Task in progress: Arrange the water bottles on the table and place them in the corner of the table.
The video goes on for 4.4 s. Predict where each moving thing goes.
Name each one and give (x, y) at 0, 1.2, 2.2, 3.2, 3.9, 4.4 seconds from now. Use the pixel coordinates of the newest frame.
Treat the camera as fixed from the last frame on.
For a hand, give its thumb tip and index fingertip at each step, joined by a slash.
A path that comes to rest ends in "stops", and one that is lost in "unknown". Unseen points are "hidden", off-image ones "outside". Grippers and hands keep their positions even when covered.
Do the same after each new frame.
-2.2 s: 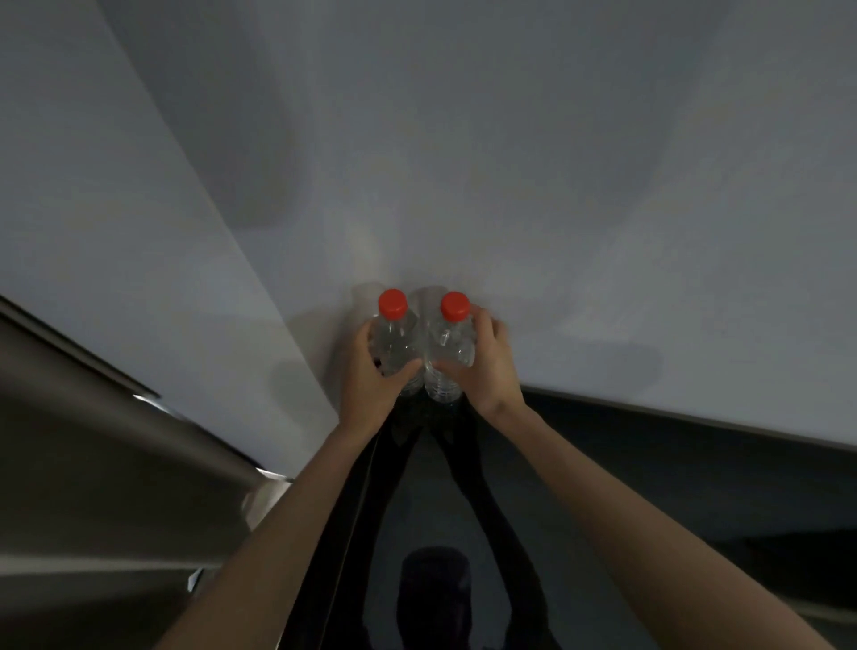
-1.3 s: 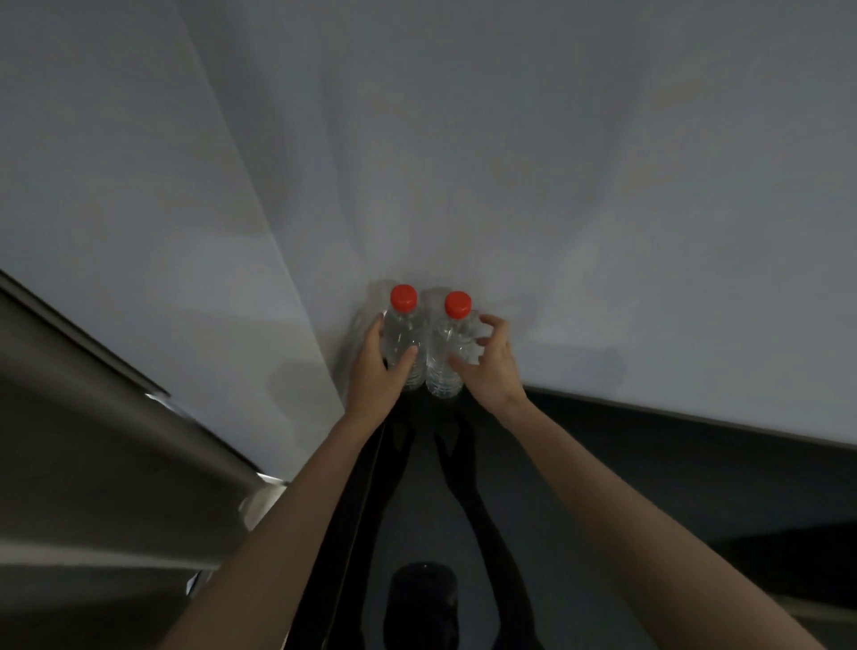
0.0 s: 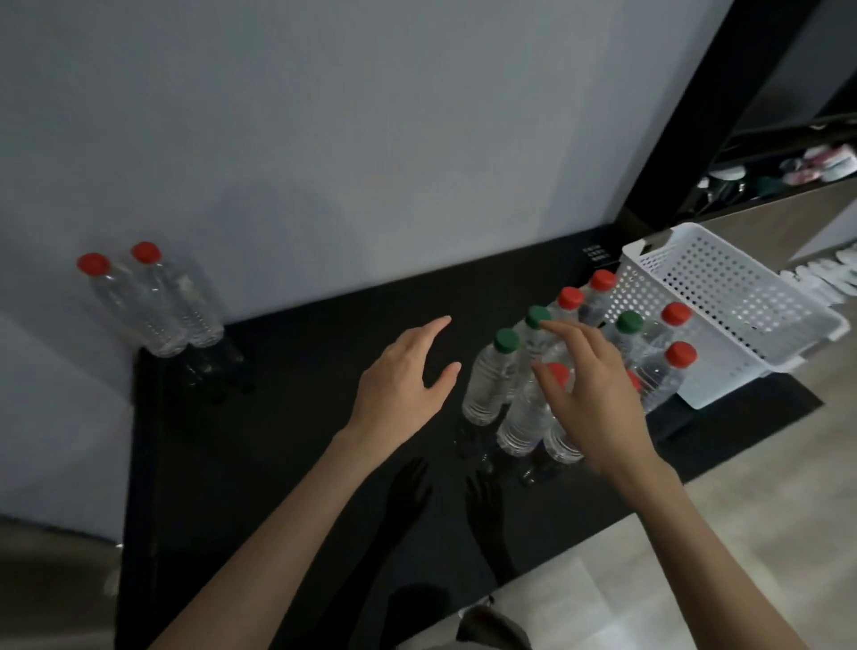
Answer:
green-capped water bottle: (490, 381) (472, 389) (376, 341) (172, 403) (160, 404) (150, 377)
red-capped water bottle: hidden (564, 380) (517, 255) (276, 358) stops
left hand: (458, 362)/(445, 310) (484, 386)/(459, 366) (390, 330)/(355, 310) (197, 394)/(166, 375) (180, 407)/(149, 388) (148, 399)/(181, 398)
right hand: (536, 364)/(544, 322) (555, 353)/(566, 330) (514, 182)/(510, 172) (246, 335)/(250, 326) (130, 379)/(109, 352) (110, 362)/(112, 345)

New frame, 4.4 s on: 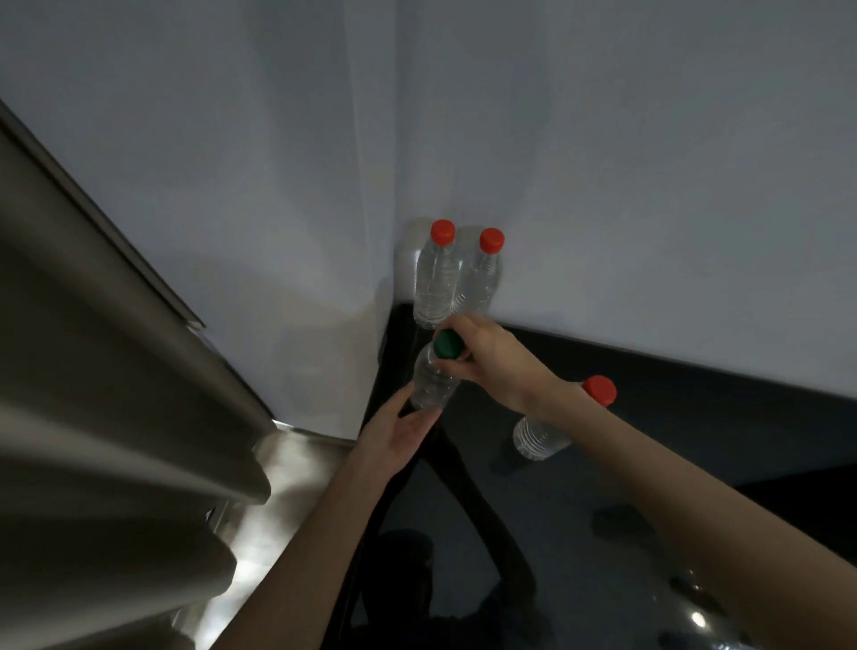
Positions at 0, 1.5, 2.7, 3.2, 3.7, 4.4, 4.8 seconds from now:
green-capped water bottle: (437, 373) (427, 310) stops
red-capped water bottle: (557, 422) (557, 422) (525, 309) (516, 291) stops
left hand: (417, 386)/(435, 392) (461, 376)/(452, 361) (507, 329)/(507, 324) (508, 317)/(502, 309) (522, 309)/(511, 300) (844, 507)/(834, 436) outside
right hand: (435, 360)/(440, 340) (561, 355)/(556, 326) (532, 282)/(541, 268) (525, 258)/(531, 240) (561, 284)/(565, 240) outside outside

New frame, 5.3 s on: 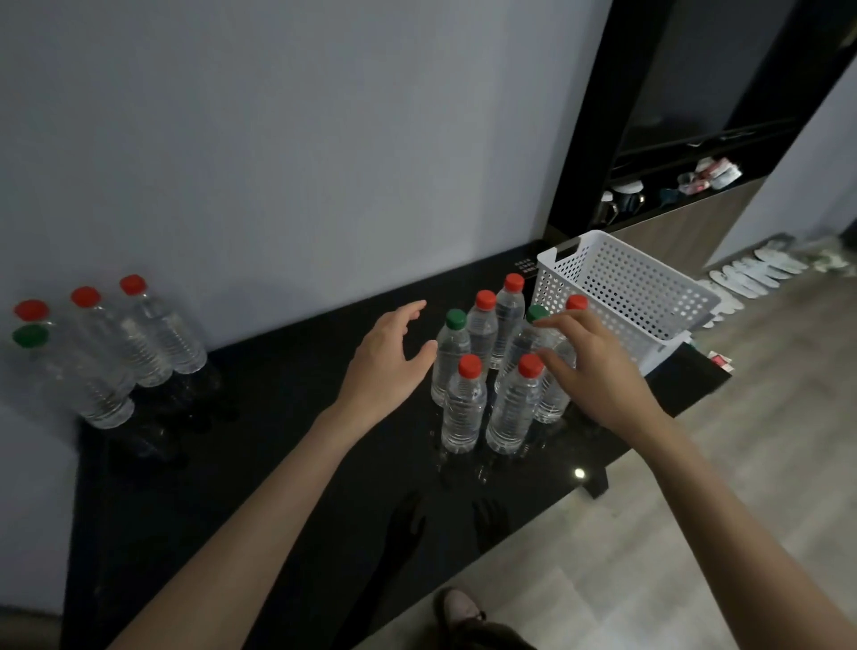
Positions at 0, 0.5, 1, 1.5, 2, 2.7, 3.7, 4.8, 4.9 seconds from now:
red-capped water bottle: (463, 406) (463, 406) (466, 406) (400, 410) (236, 431) (136, 400) (154, 409) (201, 334) (200, 334)
red-capped water bottle: (481, 332) (481, 332) (482, 336) (442, 302) (325, 345) (217, 325) (200, 301) stops
left hand: (435, 339)/(423, 293) (465, 314)/(450, 285) (493, 376)/(473, 359) (411, 366)/(396, 371) (235, 386)/(213, 393) (129, 361)/(110, 364) (133, 421)/(120, 412) (199, 358)/(212, 356) (197, 360)/(211, 358)
right hand: (538, 352)/(535, 324) (507, 304)/(500, 278) (465, 311)/(477, 300) (421, 282)/(430, 269) (296, 312)/(306, 300) (186, 296)/(199, 284) (127, 323)/(119, 306) (165, 308)/(171, 297) (167, 309)/(170, 295)

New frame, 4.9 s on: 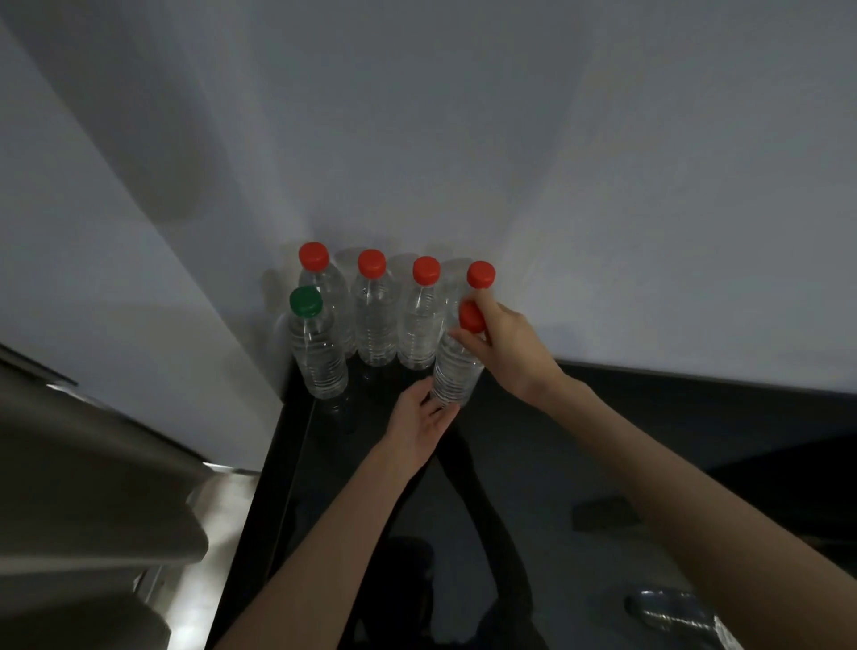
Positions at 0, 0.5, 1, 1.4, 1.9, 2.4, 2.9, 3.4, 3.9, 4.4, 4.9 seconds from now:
green-capped water bottle: outside outside outside outside outside outside (416, 545) (333, 478) (338, 471) (343, 468) (346, 469)
green-capped water bottle: outside outside outside outside outside outside (537, 551) (400, 426) (368, 354) stops
left hand: (438, 382)/(448, 378) (472, 411)/(457, 371) outside outside outside outside/(786, 637) (438, 541)/(428, 518) (343, 454)/(331, 432) (345, 490)/(318, 438) (323, 499)/(318, 473) (334, 487)/(340, 469)
right hand: (454, 332)/(463, 310) (573, 398)/(570, 348) outside outside outside outside (569, 562)/(582, 541) (389, 409)/(395, 391) (356, 322)/(367, 303) (361, 353)/(355, 297) (324, 465)/(325, 432)

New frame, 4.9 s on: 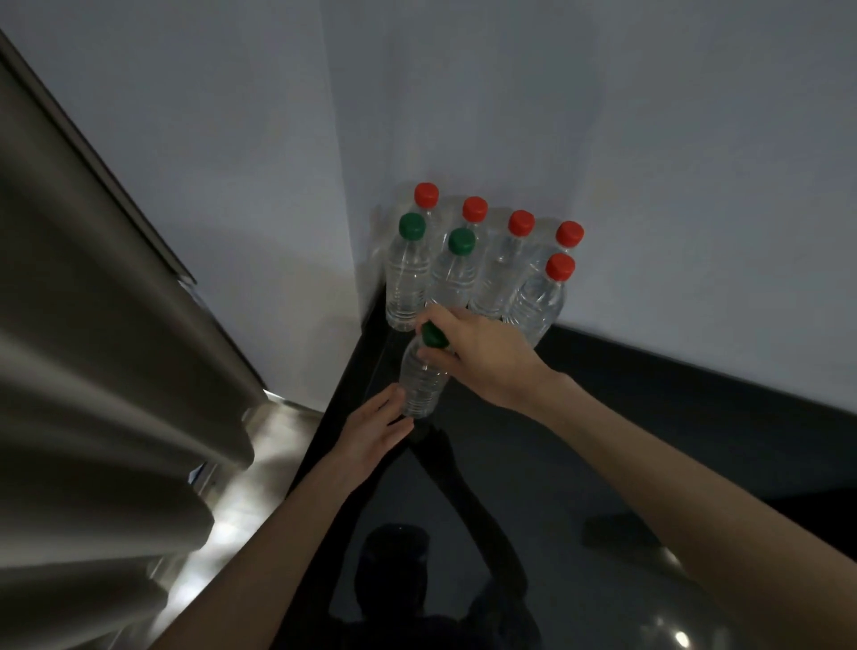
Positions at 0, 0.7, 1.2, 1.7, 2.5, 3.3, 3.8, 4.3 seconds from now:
green-capped water bottle: (424, 373) (486, 315) (492, 301) stops
red-capped water bottle: outside outside outside outside outside outside (639, 506) (531, 389)
red-capped water bottle: outside outside outside outside outside outside (809, 563) (613, 339)
left hand: (407, 392)/(408, 385) (478, 365)/(477, 348) (483, 349)/(475, 336) (546, 365)/(531, 330) outside outside (726, 508)/(709, 491) (575, 362)/(562, 354)
right hand: (421, 351)/(424, 327) (494, 280)/(498, 260) (501, 274)/(500, 248) (625, 341)/(619, 289) outside outside (843, 535)/outside (627, 306)/(639, 296)

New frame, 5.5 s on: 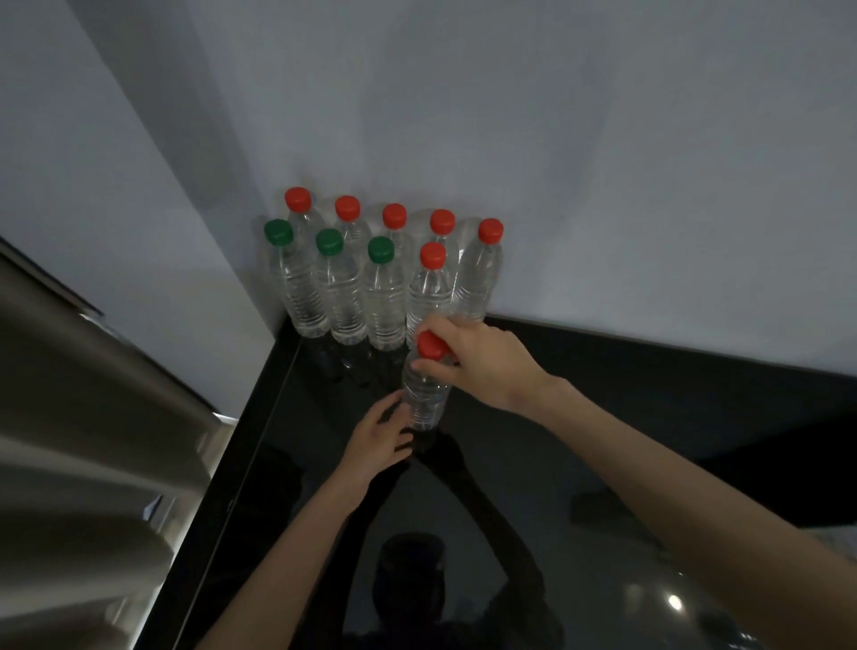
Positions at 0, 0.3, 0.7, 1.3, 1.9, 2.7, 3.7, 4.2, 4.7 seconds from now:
red-capped water bottle: (427, 383) (467, 368) (474, 323) (473, 307) stops
red-capped water bottle: outside outside outside outside outside outside (510, 430) (471, 394) (470, 395)
red-capped water bottle: outside outside outside outside outside outside (692, 461) (547, 318) (526, 280)
left hand: (410, 401)/(408, 392) (435, 390)/(440, 386) (437, 359)/(455, 360) (457, 340)/(459, 342) (706, 429)/(700, 379) outside (533, 425)/(531, 403) (494, 375)/(488, 353) (493, 383)/(484, 355)
right hand: (415, 361)/(420, 336) (460, 339)/(470, 329) (477, 289)/(485, 279) (490, 290)/(488, 250) (844, 437)/(840, 384) outside (674, 419)/(692, 405) (543, 292)/(557, 281) (522, 252)/(538, 243)

